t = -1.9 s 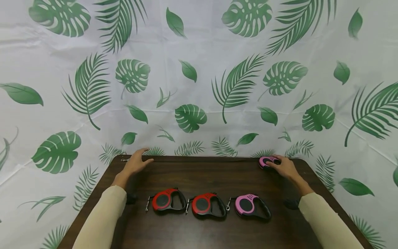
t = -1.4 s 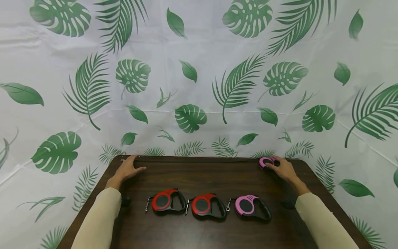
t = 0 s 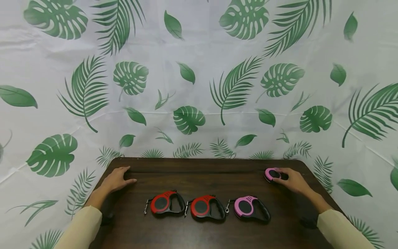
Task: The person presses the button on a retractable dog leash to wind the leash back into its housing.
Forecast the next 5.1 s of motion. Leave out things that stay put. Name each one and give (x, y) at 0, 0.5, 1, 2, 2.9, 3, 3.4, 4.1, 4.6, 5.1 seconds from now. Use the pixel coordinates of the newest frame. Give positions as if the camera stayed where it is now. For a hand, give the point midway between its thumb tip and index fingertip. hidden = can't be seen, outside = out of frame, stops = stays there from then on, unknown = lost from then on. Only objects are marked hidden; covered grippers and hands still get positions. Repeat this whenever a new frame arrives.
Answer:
pink retractable dog leash: (275, 174) (275, 174) (275, 174) (278, 176) (282, 178) (282, 178) (283, 178) (287, 180) (290, 179) (292, 178)
left hand: (134, 173) (132, 172) (129, 172) (129, 177) (125, 179) (125, 180) (123, 182) (120, 174) stops
right hand: (277, 174) (280, 172) (281, 171) (282, 173) (285, 174) (285, 174) (285, 174) (288, 172) (294, 167) (297, 166)

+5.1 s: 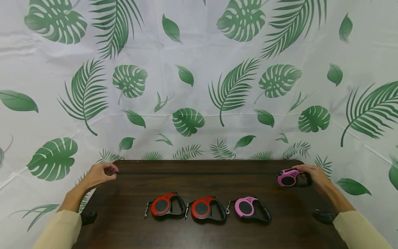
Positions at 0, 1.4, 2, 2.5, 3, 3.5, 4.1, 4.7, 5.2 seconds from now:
pink retractable dog leash: (292, 178) (290, 177) (286, 175) (282, 174) (278, 172) (275, 171) (270, 170) (263, 169) (260, 169)
left hand: (119, 175) (121, 173) (124, 172) (128, 170) (133, 169) (138, 167) (141, 168) (149, 167) (154, 166)

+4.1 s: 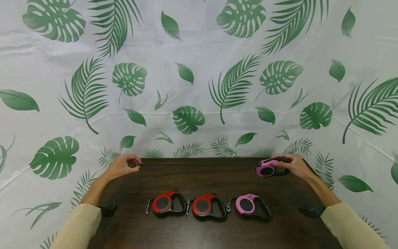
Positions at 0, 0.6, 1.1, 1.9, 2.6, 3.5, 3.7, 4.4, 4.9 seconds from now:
pink retractable dog leash: (271, 168) (264, 167) (260, 167) (256, 167) (250, 168) (241, 169) (239, 168) (235, 169) (232, 169)
left hand: (142, 166) (150, 165) (154, 164) (161, 165) (169, 165) (177, 167) (180, 168) (188, 168) (192, 169)
right hand: (274, 160) (268, 160) (265, 159) (261, 160) (255, 161) (246, 162) (244, 161) (240, 161) (237, 162)

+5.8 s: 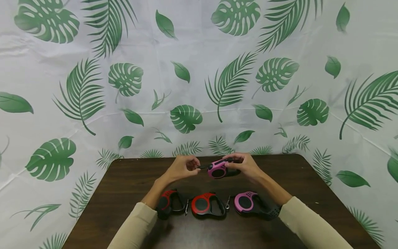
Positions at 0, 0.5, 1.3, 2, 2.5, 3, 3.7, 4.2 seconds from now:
pink retractable dog leash: (221, 169) (223, 170) (242, 177) (271, 188) (285, 197) (289, 200) stops
left hand: (201, 168) (206, 170) (234, 173) (263, 184) (277, 193) (281, 198) stops
right hand: (226, 161) (228, 162) (247, 167) (274, 177) (287, 185) (291, 189) stops

